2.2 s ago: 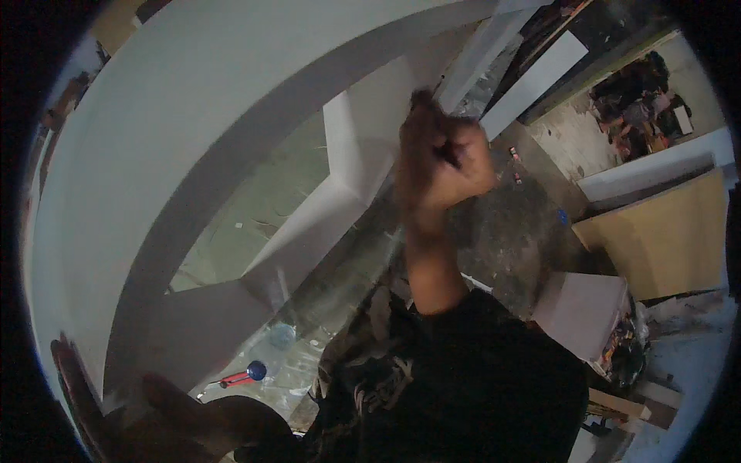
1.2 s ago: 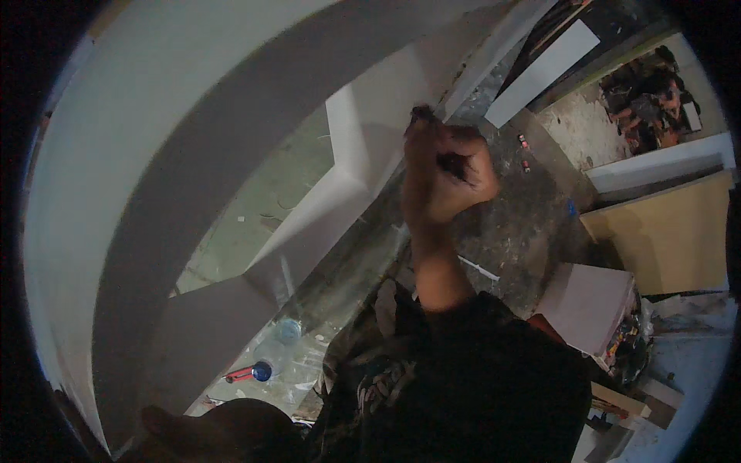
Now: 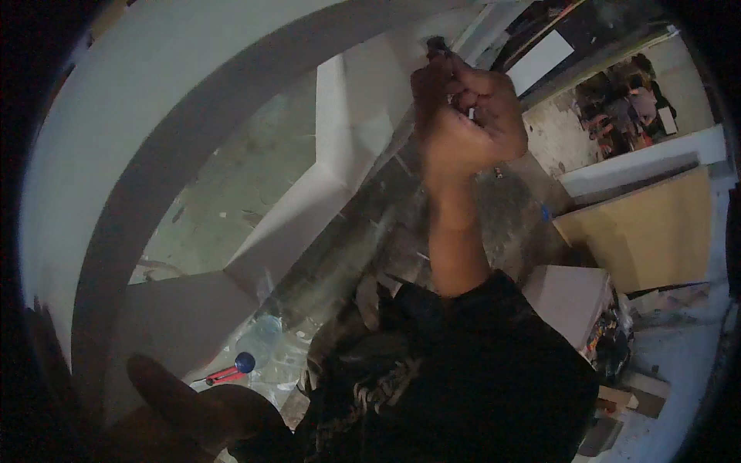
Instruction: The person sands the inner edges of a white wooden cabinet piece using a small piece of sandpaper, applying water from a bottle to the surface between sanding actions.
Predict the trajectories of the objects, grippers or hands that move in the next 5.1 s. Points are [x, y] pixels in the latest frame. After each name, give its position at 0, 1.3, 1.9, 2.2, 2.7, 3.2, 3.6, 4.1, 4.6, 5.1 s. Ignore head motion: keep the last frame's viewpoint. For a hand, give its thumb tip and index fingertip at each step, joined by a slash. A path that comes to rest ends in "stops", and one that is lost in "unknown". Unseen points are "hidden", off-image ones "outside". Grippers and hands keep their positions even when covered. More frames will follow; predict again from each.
small dark piece of sandpaper: [437, 47] [431, 73] [454, 32] [419, 88] [401, 112] [353, 248] [346, 211] [380, 147] [394, 118] [387, 115]
right hand: [435, 70]/[446, 76] [429, 81]/[438, 84] [452, 44]/[465, 66] [418, 94]/[431, 113] [403, 121]/[412, 130] [360, 252]/[371, 244] [410, 188]/[411, 186] outside [552, 1]/outside [533, 6]/outside

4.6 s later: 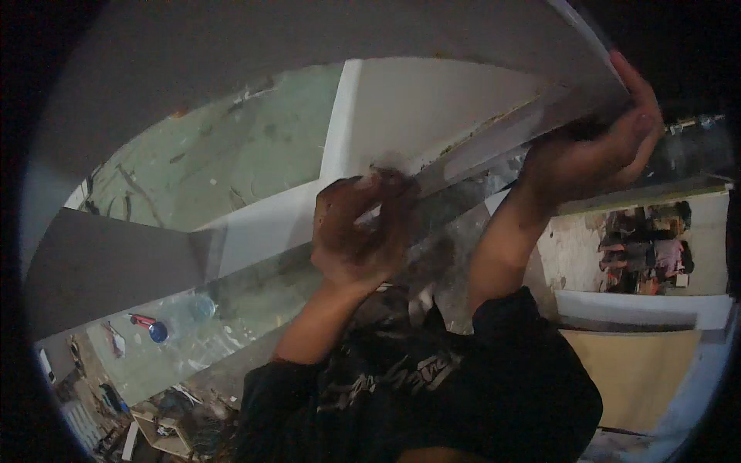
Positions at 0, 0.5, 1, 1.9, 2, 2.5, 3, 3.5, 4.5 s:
small dark piece of sandpaper: [397, 177] [393, 170] [387, 171] [426, 168] [402, 176] [415, 165] [413, 166] [440, 158] [445, 132]
left hand: [394, 190]/[364, 170] [378, 186]/[371, 163] [390, 190]/[375, 169] [409, 173]/[398, 147] [400, 181]/[374, 160] [403, 169]/[388, 141] [393, 170]/[377, 152] [423, 158]/[401, 132] [416, 151]/[391, 91]
right hand: [653, 119]/[616, 55] [627, 115]/[608, 47] [626, 107]/[604, 44] [595, 122]/[618, 77] [586, 112]/[612, 65] [586, 112]/[616, 70] [592, 108]/[613, 60] [598, 114]/[618, 71] [588, 105]/[613, 59]

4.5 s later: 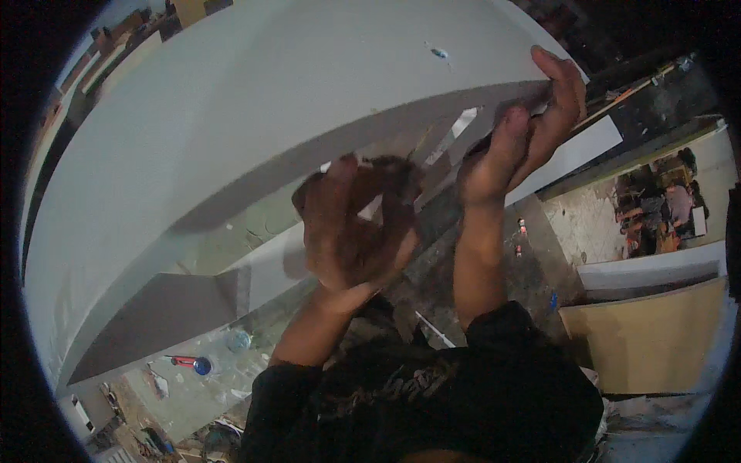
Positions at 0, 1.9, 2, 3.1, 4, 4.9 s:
small dark piece of sandpaper: [402, 170] [406, 175] [399, 181] [375, 201] [352, 248] [401, 197]
left hand: [386, 186]/[344, 157] [396, 188]/[397, 183] [389, 195]/[391, 190] [383, 207]/[374, 214] [354, 250]/[349, 246] [391, 200]/[364, 187]
right hand: [516, 114]/[543, 52] [514, 125]/[545, 60] [512, 125]/[543, 60] [492, 110]/[538, 60] [511, 100]/[553, 60] [511, 98]/[553, 59]

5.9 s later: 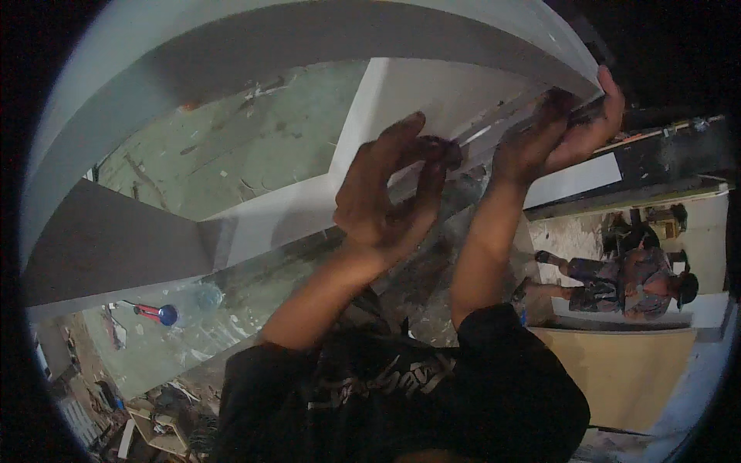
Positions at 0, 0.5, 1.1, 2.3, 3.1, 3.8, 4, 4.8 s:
small dark piece of sandpaper: [449, 153] [424, 168] [409, 178] [443, 155] [473, 140] [497, 110] [461, 142] [479, 127]
left hand: [430, 158]/[400, 122] [408, 168]/[395, 147] [397, 176]/[383, 146] [420, 151]/[410, 120] [452, 134]/[446, 104] [462, 111]/[456, 100] [447, 132]/[438, 130] [452, 125]/[456, 128]
right hand: [570, 92]/[604, 73] [561, 81]/[608, 75] [559, 80]/[612, 76] [551, 78]/[610, 75] [549, 89]/[610, 80] stops

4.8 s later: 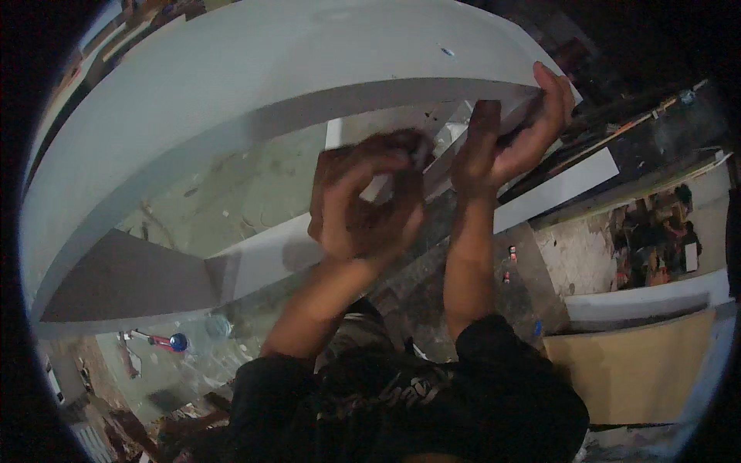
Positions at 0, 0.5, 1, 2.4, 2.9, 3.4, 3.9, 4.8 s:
small dark piece of sandpaper: [420, 149] [411, 160] [426, 149] [424, 142] [418, 145] [430, 142] [401, 166] [404, 172]
left hand: [401, 151]/[393, 155] [395, 166]/[386, 168] [405, 154]/[393, 157] [402, 152]/[389, 152] [402, 151]/[386, 152] [403, 153]/[401, 155] [395, 163]/[390, 177] [388, 173]/[388, 170]
right hand: [483, 95]/[543, 69] [483, 98]/[543, 71] [487, 100]/[542, 74] [476, 92]/[544, 67] [475, 94]/[542, 68] [476, 96]/[544, 70] [475, 97]/[540, 72] [465, 98]/[542, 72]

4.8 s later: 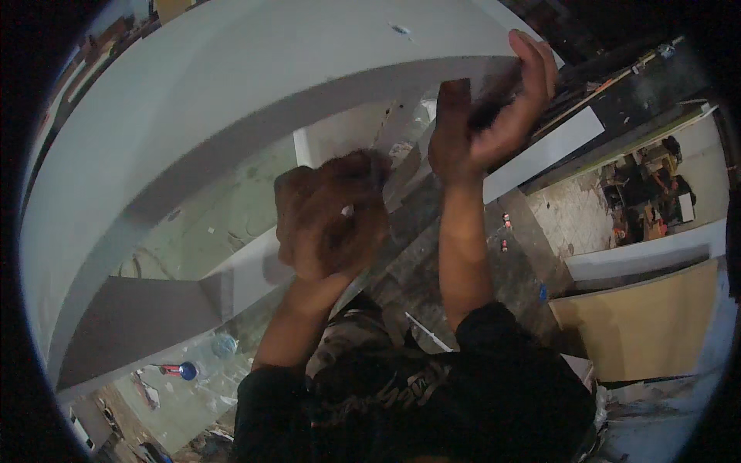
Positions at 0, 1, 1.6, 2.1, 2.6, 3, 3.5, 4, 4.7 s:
small dark piece of sandpaper: [377, 167] [385, 144] [386, 156] [410, 144] [401, 156] [411, 140] [410, 134] [411, 139] [373, 180]
left hand: [361, 169]/[357, 170] [371, 157]/[367, 170] [373, 166]/[372, 180] [381, 145]/[375, 163] [376, 155]/[370, 182] [385, 141]/[373, 159] [379, 144]/[371, 151] [384, 140]/[370, 152] [366, 174]/[356, 190]
right hand: [433, 75]/[518, 35] [438, 73]/[520, 34] [430, 76]/[519, 35] [445, 74]/[524, 35] [449, 79]/[526, 41] [449, 76]/[521, 38] [446, 75]/[520, 35] [450, 77]/[521, 38] [448, 83]/[519, 45]

